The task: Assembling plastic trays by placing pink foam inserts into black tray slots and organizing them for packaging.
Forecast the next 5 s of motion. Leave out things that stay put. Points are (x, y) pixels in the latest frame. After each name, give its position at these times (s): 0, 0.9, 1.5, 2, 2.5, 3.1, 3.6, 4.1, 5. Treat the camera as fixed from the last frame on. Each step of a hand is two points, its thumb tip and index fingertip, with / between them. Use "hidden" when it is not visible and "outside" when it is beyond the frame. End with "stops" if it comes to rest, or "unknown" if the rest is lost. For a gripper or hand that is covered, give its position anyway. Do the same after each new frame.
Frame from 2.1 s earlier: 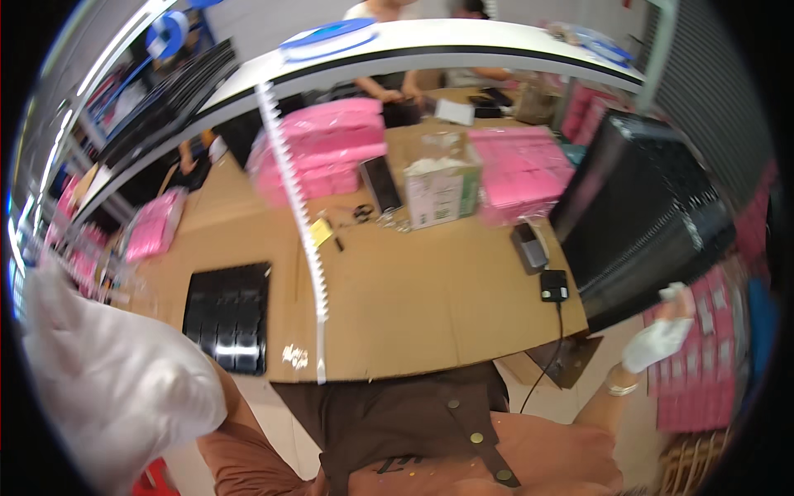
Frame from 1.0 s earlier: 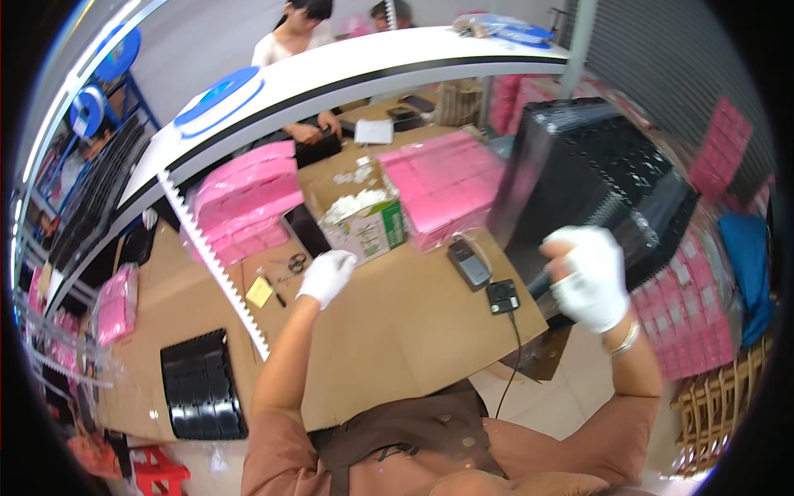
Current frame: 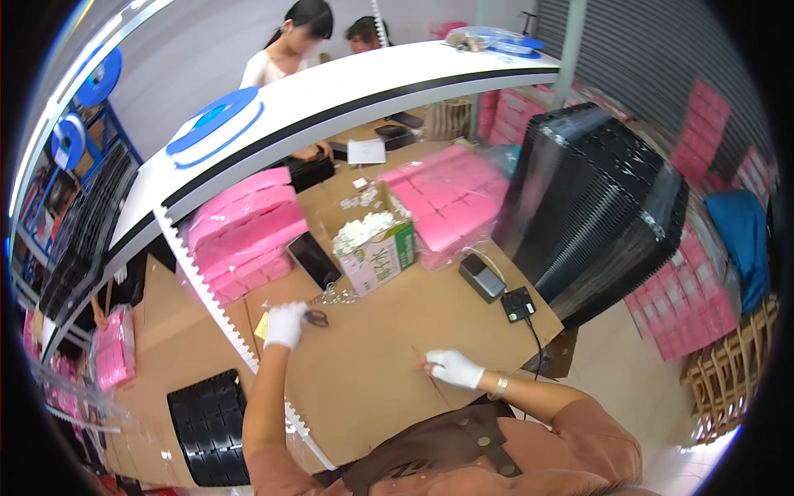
black-handled scissors: (310, 317) (657, 322) (677, 205) (679, 191) (625, 135) (575, 116) (661, 148) (688, 181) (583, 104)
clear plastic wrap band: (620, 254) (620, 254) (612, 228) (621, 225) (609, 238) (609, 238) (626, 224) (532, 348) (541, 355)
clear plastic wrap band: (536, 161) (536, 161) (536, 161) (536, 161) (522, 174) (549, 116) (586, 118) (586, 118) hidden
left hand: (302, 320)/(302, 316) (572, 283)/(585, 248) (644, 201)/(634, 199) (645, 193)/(636, 195) (546, 132)/(531, 130) (555, 122)/(545, 123) (613, 261)/(600, 239) (536, 405)/(550, 389) (453, 391)/(455, 381)
right hand: (425, 369)/(417, 364) (643, 329)/(657, 301) (686, 228)/(692, 198) (686, 214)/(692, 192) (640, 155)/(642, 131) (596, 131)/(597, 129) (644, 150)/(648, 147) (701, 170)/(696, 172) (568, 95)/(568, 95)

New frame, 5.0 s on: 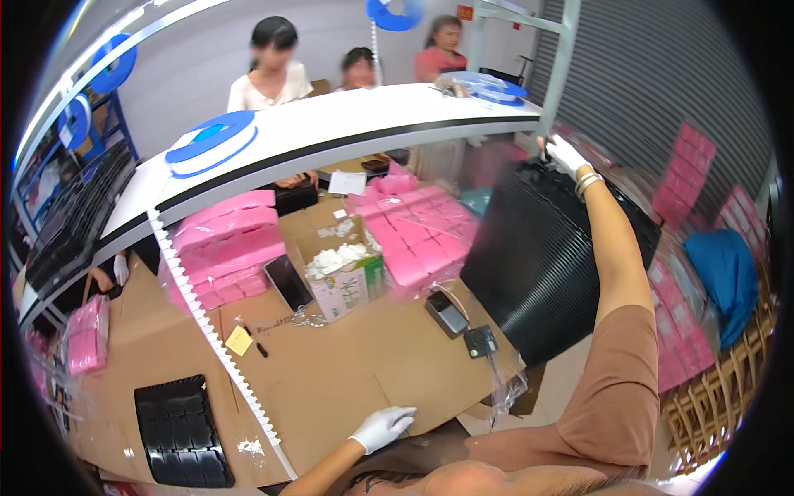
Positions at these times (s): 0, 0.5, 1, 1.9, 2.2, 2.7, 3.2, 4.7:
black-handled scissors: (543, 149) (590, 213) (636, 303) (261, 338) stops
small stack of black trays: hidden hidden hidden hidden hidden (552, 211) (554, 215) (494, 345)
black plastic tray: (577, 198) (577, 198) (577, 198) (577, 198) (577, 198) (549, 199) (549, 205) (493, 334)
left hand: (411, 426)/(413, 416) (395, 428)/(393, 420) (418, 432)/(420, 421) (349, 468)/(348, 460) (369, 444)/(371, 437) (352, 423)/(352, 416) (379, 372)/(381, 366) (384, 347)/(406, 338)
right hand: (527, 141)/(529, 141) (645, 178)/(647, 192) (633, 301)/(632, 277) (275, 362)/(270, 349) (552, 254)/(562, 230) (629, 209)/(619, 217) (631, 205)/(616, 212) (631, 302)/(611, 292)

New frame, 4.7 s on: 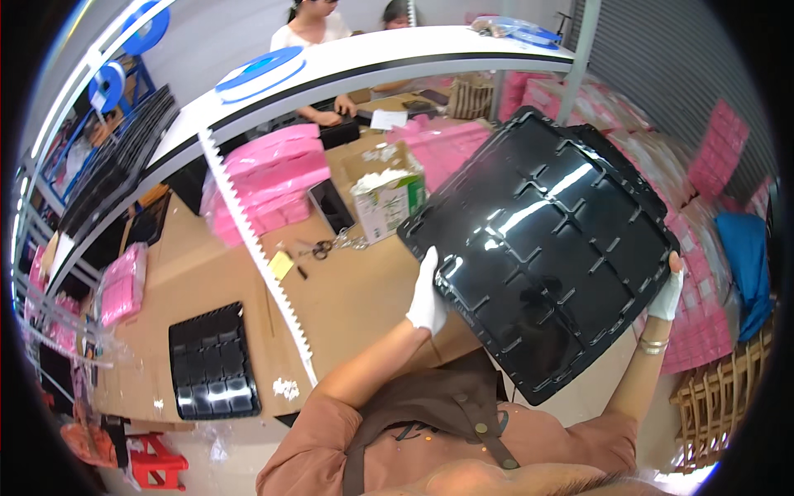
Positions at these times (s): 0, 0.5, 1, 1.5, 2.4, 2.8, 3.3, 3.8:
small stack of black trays: (540, 254) (405, 320) (388, 314) (395, 319) (391, 311) stops
black plastic tray: (540, 248) (404, 315) (387, 311) (397, 314) (391, 308) stops
white label strip: (254, 254) (254, 254) (254, 254) (254, 254) (254, 254) (254, 254) (271, 260) (260, 239)
left hand: (434, 250)/(456, 247) (366, 384)/(374, 374) (382, 398)/(396, 386) (345, 367)/(323, 342) (395, 391)/(389, 365) (314, 358)/(308, 345) (311, 331)/(308, 331) (299, 335)/(296, 338)
right hand: (672, 252)/(655, 239) (463, 219)/(453, 224) (459, 240)/(465, 223) (466, 286)/(469, 262) (704, 251)/(699, 257) (686, 179)/(688, 184) (713, 216)/(719, 214) (718, 290)/(722, 289)

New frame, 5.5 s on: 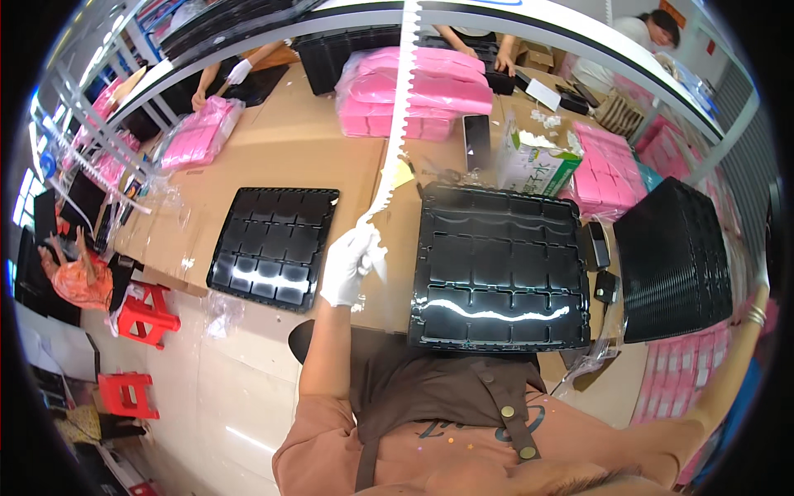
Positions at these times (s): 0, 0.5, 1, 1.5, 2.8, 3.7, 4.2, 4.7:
white label strip: (397, 143) (385, 125) (388, 120) (376, 125) (377, 152) (349, 195) (374, 160) (366, 131)
left hand: (369, 229)/(378, 234) (368, 247)/(373, 245) (372, 237)/(382, 231) (363, 250)/(371, 247) (395, 261)/(405, 258) (368, 270)/(375, 264) (402, 281)/(408, 276) (387, 260)/(392, 258)
right hand: (759, 208)/(752, 199) (388, 250)/(388, 248) (421, 254)/(421, 251) (446, 198)/(446, 199) (421, 267)/(420, 265) (451, 317)/(454, 316) (430, 282)/(431, 279) (546, 214)/(545, 215)

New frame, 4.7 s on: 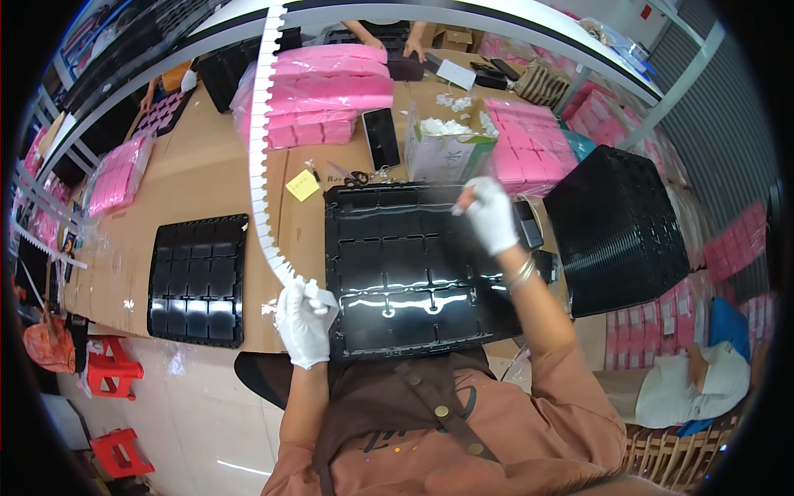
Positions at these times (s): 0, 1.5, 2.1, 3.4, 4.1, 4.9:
pink foam insert sheet: hidden (529, 146) (529, 146) (527, 138) (447, 257) (423, 267)
white label strip: (258, 149) (282, 200) (279, 169) (302, 142) stops
left hand: (295, 284)/(301, 281) (316, 288)/(328, 284) (307, 303)/(312, 295) (262, 306)/(257, 294) (386, 258)/(388, 258) (352, 286)/(326, 256)
right hand: (465, 206)/(464, 207) (386, 290)/(390, 284) (505, 308)/(508, 309) (511, 161)/(510, 159) (455, 298)/(456, 284) (493, 259)/(500, 244)

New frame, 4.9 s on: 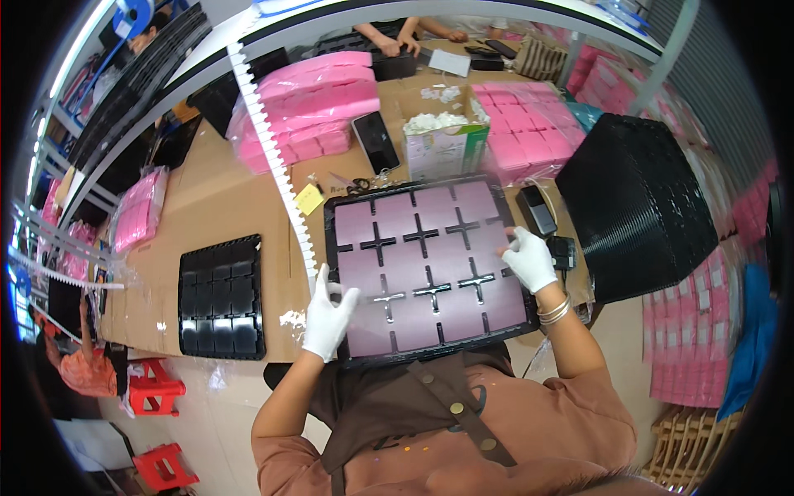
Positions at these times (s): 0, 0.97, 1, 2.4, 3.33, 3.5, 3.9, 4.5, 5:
black plastic tray: (428, 270) (428, 270) (428, 270) (427, 268) (113, 330) (128, 312) (125, 309) (305, 172) (653, 174)
pink foam insert sheet: (428, 267) (428, 266) (428, 265) (427, 264) (114, 335) (117, 327) (126, 311) (305, 171) (653, 169)
left hand: (356, 294)/(330, 267) (381, 240)/(362, 213) (383, 243)/(365, 216) (357, 358)/(361, 343) (163, 421)/(150, 417) (169, 370)/(159, 368) (173, 372)/(164, 372) (204, 377)/(175, 345) (252, 225)/(247, 203)
right hand: (500, 252)/(507, 235) (462, 236)/(472, 195) (464, 232)/(475, 193) (532, 318)/(535, 310) (437, 319)/(433, 303) (427, 333)/(420, 321) (429, 337)/(421, 325) (535, 258)/(506, 202) (674, 266)/(668, 259)

